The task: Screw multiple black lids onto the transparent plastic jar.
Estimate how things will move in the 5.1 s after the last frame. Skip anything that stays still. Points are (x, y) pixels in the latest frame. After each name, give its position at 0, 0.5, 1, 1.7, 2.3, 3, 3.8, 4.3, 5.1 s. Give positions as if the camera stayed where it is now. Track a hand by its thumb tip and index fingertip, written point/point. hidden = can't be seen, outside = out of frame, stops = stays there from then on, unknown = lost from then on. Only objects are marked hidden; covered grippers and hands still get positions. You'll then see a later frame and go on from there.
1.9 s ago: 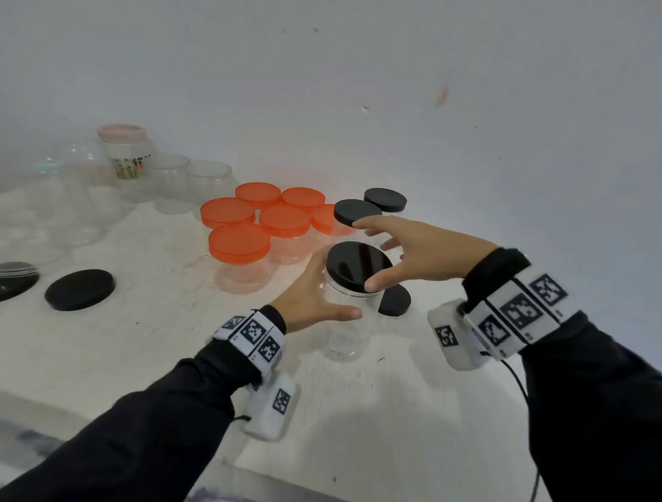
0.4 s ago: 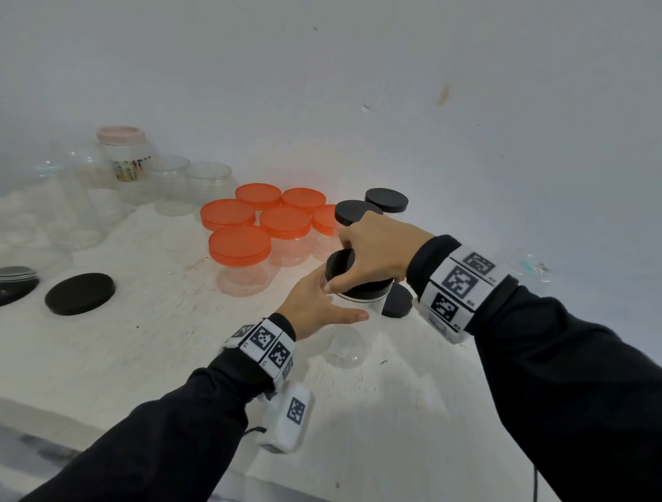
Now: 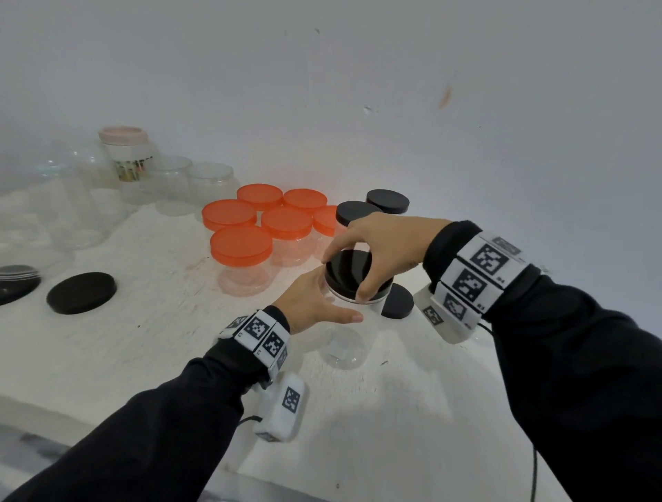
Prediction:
black lid: (358, 273) (357, 275) (355, 279) (356, 280) (357, 283) (355, 283) (356, 286) stops
transparent plastic jar: (351, 327) (350, 327) (349, 331) (348, 332) (350, 334) (349, 336) (349, 339) stops
left hand: (360, 315)/(356, 268) (363, 318)/(360, 268) (364, 321)/(356, 265) (362, 322)/(357, 270) (362, 327)/(358, 274) (363, 324)/(357, 271) (364, 327)/(356, 273) (366, 329)/(357, 273) (369, 333)/(361, 280)
right hand: (350, 297)/(320, 261) (334, 295)/(325, 254) (314, 285)/(347, 261) (319, 288)/(343, 258) (322, 295)/(347, 263) (330, 301)/(327, 262) (326, 300)/(341, 269) (322, 301)/(337, 273) (341, 305)/(323, 263)

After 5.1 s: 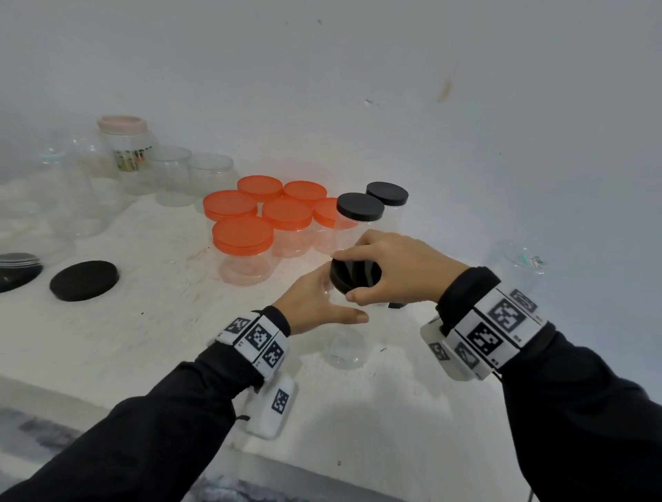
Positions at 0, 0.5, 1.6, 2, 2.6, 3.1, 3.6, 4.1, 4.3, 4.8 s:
black lid: (360, 277) (402, 248) (415, 223) (413, 219) stops
transparent plastic jar: (351, 328) (385, 291) (402, 259) (402, 257) stops
black lid: (397, 304) (397, 304) (397, 304) (397, 304) (397, 304) (403, 294) (402, 305) (349, 267) (313, 248) (261, 217)
transparent plastic jar: (515, 268) (515, 268) (515, 268) (515, 268) (515, 268) (515, 268) (507, 291) (422, 298) (378, 293) (331, 275)
left hand: (370, 319)/(363, 268) (273, 245)/(267, 216) (268, 245)/(258, 219) (270, 243)/(258, 217) (309, 250)/(301, 232) (383, 326)/(394, 289) (380, 327)/(389, 294) (326, 297)/(330, 263) (297, 283)/(302, 247) (269, 260)/(271, 225)
right hand: (344, 291)/(326, 251) (392, 280)/(384, 219) (403, 246)/(417, 208) (400, 240)/(414, 206) (423, 242)/(440, 206) (483, 278)/(493, 240) (499, 303)/(488, 249) (427, 324)/(426, 266) (388, 317)/(398, 272) (341, 316)/(353, 271)

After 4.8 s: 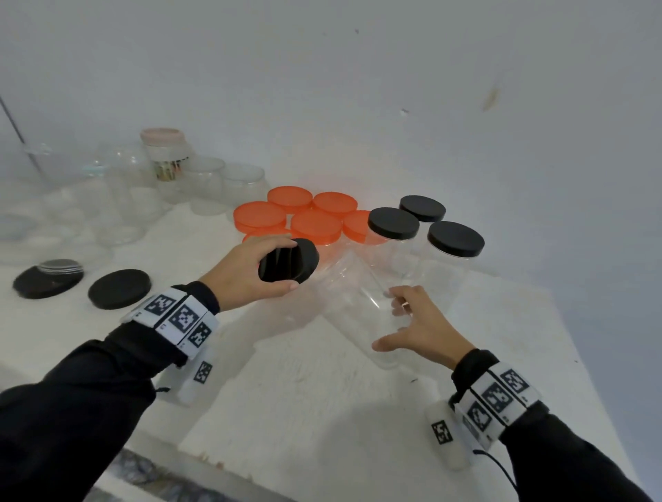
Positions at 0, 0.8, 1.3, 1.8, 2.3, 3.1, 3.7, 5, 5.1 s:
black lid: (289, 261) (324, 243) (340, 261) (340, 264) (336, 264) (339, 269) (335, 270) (339, 276) (340, 277)
transparent plastic jar: (362, 305) (344, 305) (335, 311) (333, 315) (332, 317) (333, 320) (329, 322) (334, 329) (335, 329)
left hand: (296, 282)/(299, 243) (331, 262)/(336, 225) (345, 280)/(352, 245) (340, 308)/(329, 230) (348, 306)/(337, 253) (347, 312)/(338, 261) (337, 313)/(339, 262) (350, 319)/(342, 265) (350, 320)/(341, 267)
right hand: (370, 343)/(383, 293) (338, 336)/(354, 290) (333, 335)/(348, 297) (350, 299)/(361, 243) (339, 285)/(300, 247) (316, 283)/(314, 253) (323, 293)/(295, 258) (320, 298)/(313, 260) (305, 286)/(326, 256)

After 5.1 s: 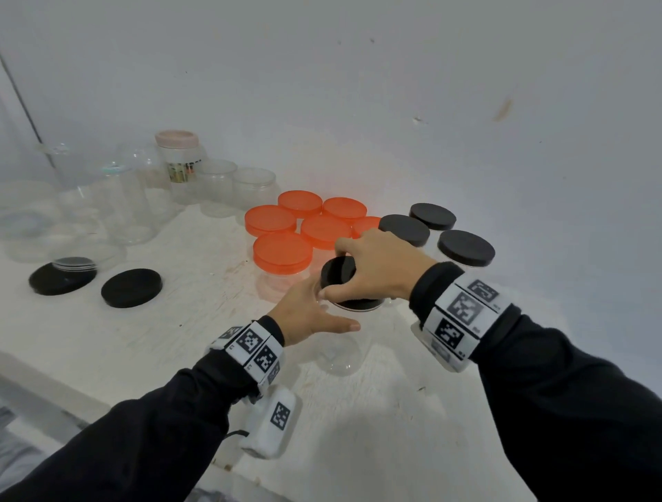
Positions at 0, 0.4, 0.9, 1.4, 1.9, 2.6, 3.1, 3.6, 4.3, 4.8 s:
black lid: (351, 283) (350, 282) (349, 281) (351, 283) (353, 285) (353, 285) (352, 287) (367, 288) (420, 266) (423, 261)
transparent plastic jar: (344, 334) (343, 334) (344, 334) (344, 336) (345, 336) (345, 336) (345, 338) (359, 336) (409, 312) (411, 308)
left hand: (360, 326)/(351, 272) (360, 326)/(351, 274) (361, 326)/(349, 273) (366, 328)/(352, 275) (367, 329)/(349, 273) (368, 329)/(350, 273) (367, 330)/(352, 278) (342, 325)/(345, 276) (304, 266)/(295, 234) (304, 267)/(297, 238)
right hand: (317, 290)/(338, 261) (346, 310)/(311, 270) (349, 317)/(316, 271) (349, 314)/(316, 273) (336, 307)/(321, 270) (312, 292)/(347, 274) (328, 307)/(322, 265) (359, 315)/(342, 264) (414, 305)/(420, 262) (415, 309)/(420, 263)

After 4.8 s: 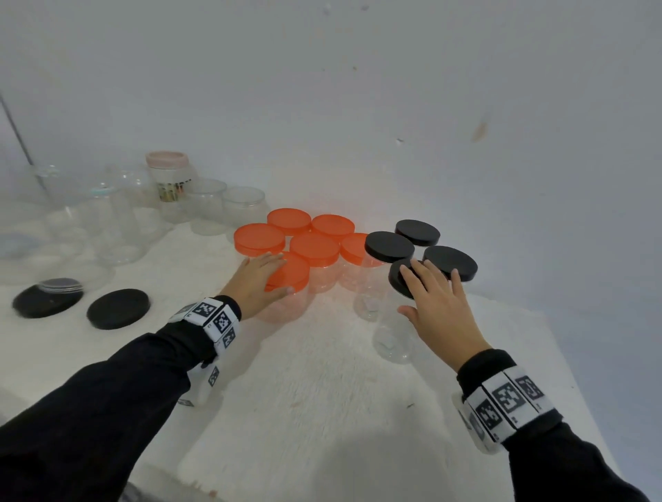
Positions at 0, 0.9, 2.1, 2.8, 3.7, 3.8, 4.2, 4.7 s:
black lid: (411, 277) (335, 249) stops
black lid: (118, 308) (120, 306) outside outside (58, 175) (63, 176) (92, 190) (123, 212)
transparent plastic jar: (112, 225) (112, 225) (103, 217) (161, 240) (202, 270) (206, 272) (195, 279) (191, 284)
left hand: (293, 285)/(286, 256) (143, 324)/(151, 287) outside/(29, 153) (48, 195)/(88, 158) (112, 210)/(151, 183) (118, 212)/(157, 186) (139, 227)/(186, 204) (160, 246)/(203, 218)
right hand: (403, 326)/(407, 280) (264, 292)/(266, 260) (88, 218)/(105, 193) (144, 252)/(177, 216) (172, 298)/(215, 265) (172, 300)/(215, 265) (166, 290)/(200, 265) (166, 292)/(201, 264)

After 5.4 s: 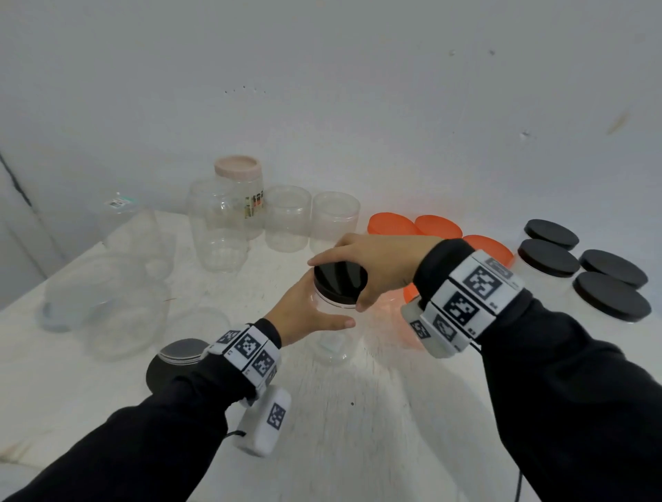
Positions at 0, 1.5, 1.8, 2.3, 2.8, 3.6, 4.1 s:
right hand: (353, 307)/(306, 256) (314, 298)/(333, 259) (341, 311)/(307, 266) (303, 292)/(344, 272) (303, 292)/(340, 269) (335, 313)/(313, 272) (333, 310)/(314, 269)

